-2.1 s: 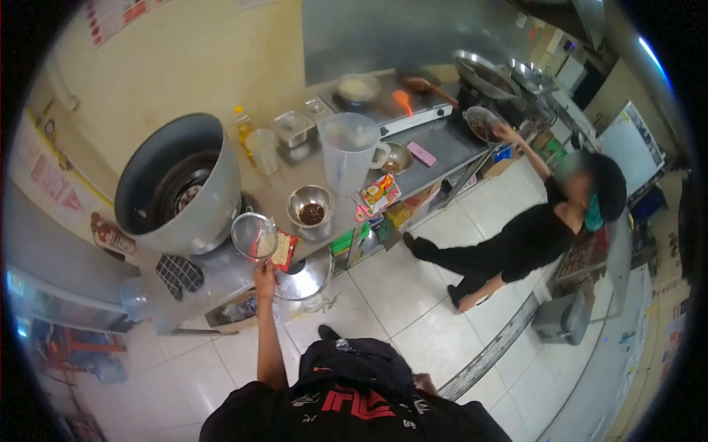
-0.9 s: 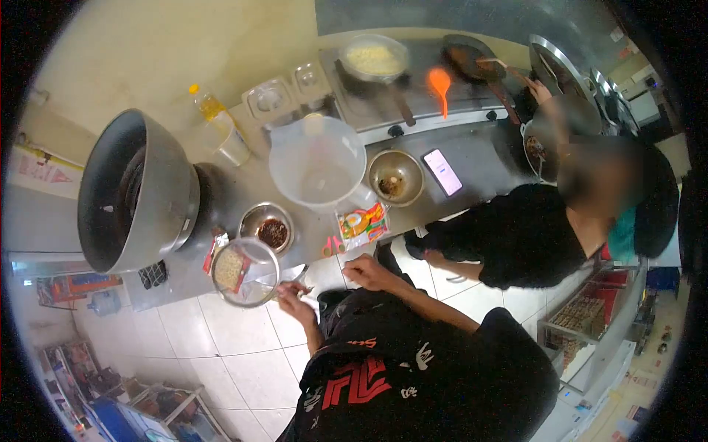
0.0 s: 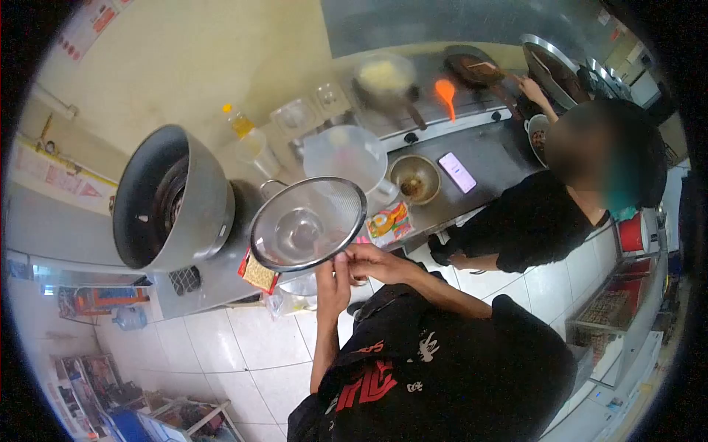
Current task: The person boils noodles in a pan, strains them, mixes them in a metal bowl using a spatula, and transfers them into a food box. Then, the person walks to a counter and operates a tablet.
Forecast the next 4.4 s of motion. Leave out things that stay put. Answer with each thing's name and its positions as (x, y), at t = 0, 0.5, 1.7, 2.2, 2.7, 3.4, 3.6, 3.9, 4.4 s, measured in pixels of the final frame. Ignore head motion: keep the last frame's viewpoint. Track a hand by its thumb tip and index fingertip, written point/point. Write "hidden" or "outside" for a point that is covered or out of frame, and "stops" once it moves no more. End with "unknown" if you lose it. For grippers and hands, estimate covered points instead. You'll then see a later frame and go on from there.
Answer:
metal mesh strainer: (308, 224) (317, 73) (373, 38) (361, 30) (372, 40) (372, 53) (377, 56) (385, 62) (397, 64)
orange plastic spatula: (446, 94) (447, 90) (443, 79) (377, 63) (396, 70) (394, 74) (410, 64) (403, 67) (395, 65)
cooked noodles: (383, 76) (383, 76) (383, 76) (383, 76) (393, 74) (393, 75) (397, 69) (391, 72) (390, 74)
left hand: (339, 255)/(345, 253) (329, 111)/(334, 115) (364, 52)/(359, 57) (351, 47)/(345, 55) (360, 53)/(356, 57) (381, 72)/(378, 73) (386, 74)/(384, 77) (390, 78)/(390, 81) (394, 77)/(394, 77)
right hand: (350, 269)/(335, 263) (441, 103)/(441, 106) (454, 92)/(456, 89) (398, 61)/(399, 61) (419, 71)/(420, 70) (408, 70)/(413, 76) (419, 61)/(422, 67) (409, 66)/(411, 68) (412, 58)/(415, 63)

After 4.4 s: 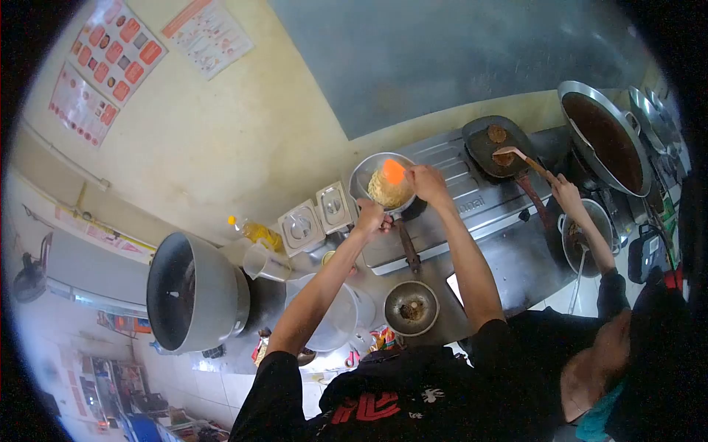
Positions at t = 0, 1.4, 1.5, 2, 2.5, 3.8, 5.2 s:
metal mesh strainer: (386, 186) (380, 183) (381, 185) (372, 182) (367, 184) (344, 181) (349, 189)
orange plastic spatula: (395, 172) (387, 182) (382, 179) (390, 178) (397, 171) (386, 172) (368, 200)
cooked noodles: (386, 189) (380, 183) (382, 186) (377, 182) (374, 180) (365, 158) (371, 160)
left hand: (382, 206)/(383, 204) (375, 204)/(363, 192) (373, 204)/(360, 192) (373, 202)/(358, 193) (359, 219)/(355, 208) (332, 222)/(325, 212) (349, 222)/(343, 213)
right hand: (406, 173)/(412, 177) (399, 185)/(406, 189) (398, 184)/(406, 188) (403, 184)/(408, 184) (417, 191)/(419, 185) (394, 223)/(398, 211) (393, 227)/(398, 225)

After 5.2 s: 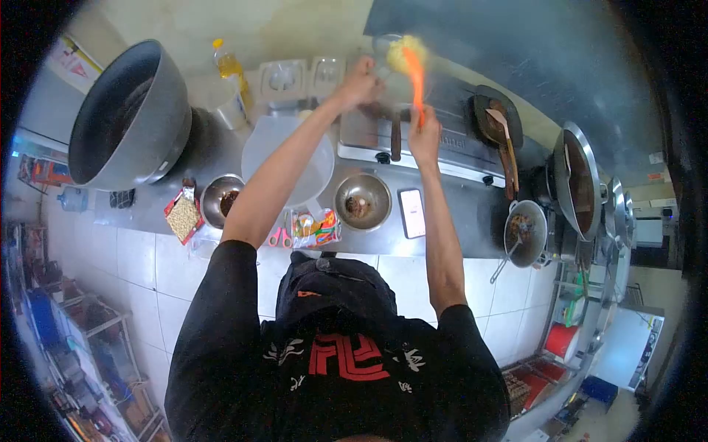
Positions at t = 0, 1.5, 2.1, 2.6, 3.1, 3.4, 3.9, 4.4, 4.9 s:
metal mesh strainer: (398, 55) (405, 70) (372, 203) (374, 204) (366, 208) (362, 214) (341, 294) (314, 351) (348, 254)
orange plastic spatula: (415, 72) (467, 79) (493, 145) (477, 181) (453, 192) (415, 199) (231, 253) (243, 236) (391, 215)
cooked noodles: (405, 53) (398, 58) (352, 194) (359, 207) stops
left hand: (377, 82)/(375, 71) (417, 108)/(410, 97) (403, 257)/(391, 259) (383, 257)/(380, 243) (381, 268)/(380, 267) (388, 272)/(385, 276) (386, 326)/(384, 334) (364, 361)/(368, 368) (381, 308)/(374, 312)
right hand: (425, 106)/(425, 109) (478, 117)/(470, 121) (506, 183)/(498, 188) (494, 211)/(490, 214) (473, 219)/(469, 223) (443, 218)/(442, 226) (268, 260)/(271, 251) (258, 258)/(254, 249) (432, 239)/(427, 238)

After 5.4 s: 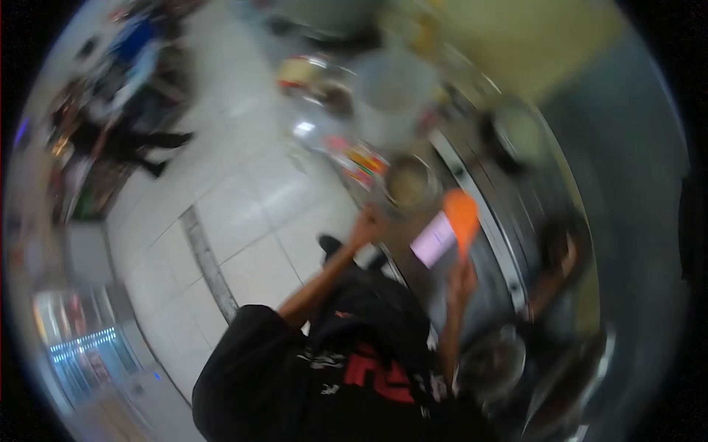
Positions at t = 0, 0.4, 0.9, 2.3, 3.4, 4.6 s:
metal mesh strainer: (407, 180) (413, 185) (414, 186) (414, 186) (414, 186) (436, 219)
orange plastic spatula: (461, 218) (450, 216) (467, 253) (462, 268) stops
instant noodle block: (294, 72) (294, 72) (294, 72) (409, 23) (525, 142) (525, 142)
left hand: (385, 220)/(378, 215) (382, 221)/(373, 212) (291, 92)/(288, 90) (398, 35)/(407, 4) (295, 272)/(297, 275) (331, 229)/(337, 232)
right hand: (462, 263)/(456, 266) (452, 251)/(446, 260) (450, 278)/(442, 277) (386, 299)/(384, 300) (408, 231)/(402, 242) (401, 273)/(388, 272)

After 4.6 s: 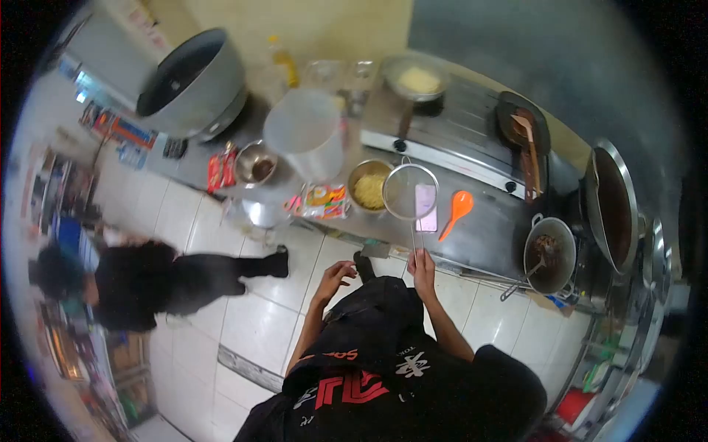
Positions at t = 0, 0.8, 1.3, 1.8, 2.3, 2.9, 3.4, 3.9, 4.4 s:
metal mesh strainer: (410, 191) (477, 102) stops
orange plastic spatula: (459, 209) (459, 209) (459, 209) (459, 209) (460, 207) (358, 239) (300, 271) (258, 288) (223, 275)
metal mixing bowl: (372, 186) (373, 187) (370, 197) (370, 200) (369, 201) (351, 239) (295, 282) (252, 304) (211, 285)
cooked noodles: (371, 190) (370, 190) (369, 198) (369, 201) (368, 202) (344, 240) (297, 283) (256, 307) (219, 288)
left hand: (346, 265)/(352, 264) (358, 205)/(355, 205) (353, 215)/(348, 214) (356, 219)/(348, 217) (354, 218)/(347, 216) (330, 244)/(326, 240) (286, 303)/(280, 303) (248, 327)/(245, 327) (208, 303)/(204, 304)
right hand: (423, 249)/(413, 257) (470, 142)/(476, 132) (418, 206)/(433, 194) (419, 224)/(436, 214) (442, 223)/(459, 223) (379, 239)/(374, 227) (308, 270)/(297, 264) (257, 291)/(248, 289) (214, 269)/(217, 268)

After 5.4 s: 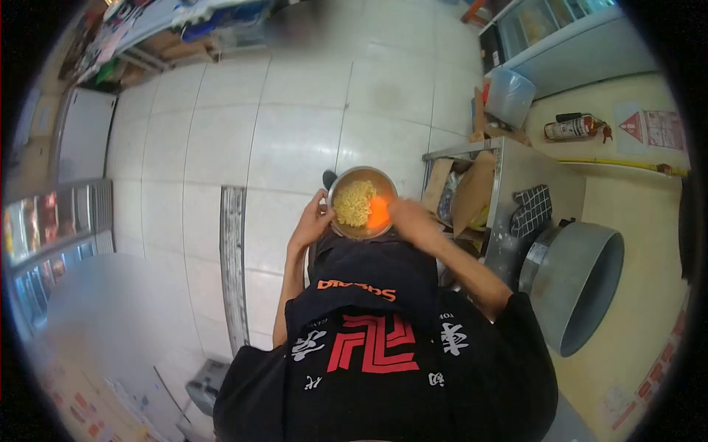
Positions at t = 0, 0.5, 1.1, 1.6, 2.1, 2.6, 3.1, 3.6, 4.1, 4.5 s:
orange plastic spatula: (378, 212) (438, 133) (485, 107) (489, 26) outside outside outside outside hidden hidden
metal mixing bowl: (362, 202) (423, 135) (470, 99) (469, 28) outside outside outside outside hidden hidden
cooked noodles: (354, 203) (436, 129) (478, 97) (474, 21) outside outside outside outside hidden hidden
left hand: (336, 210)/(331, 200) (406, 113)/(407, 107) (464, 75)/(468, 74) (457, 10)/(456, 10) outside outside outside outside unknown
right hand: (395, 214)/(395, 215) (432, 150)/(433, 152) (482, 112)/(481, 115) (483, 29)/(483, 33) outside outside outside outside unknown

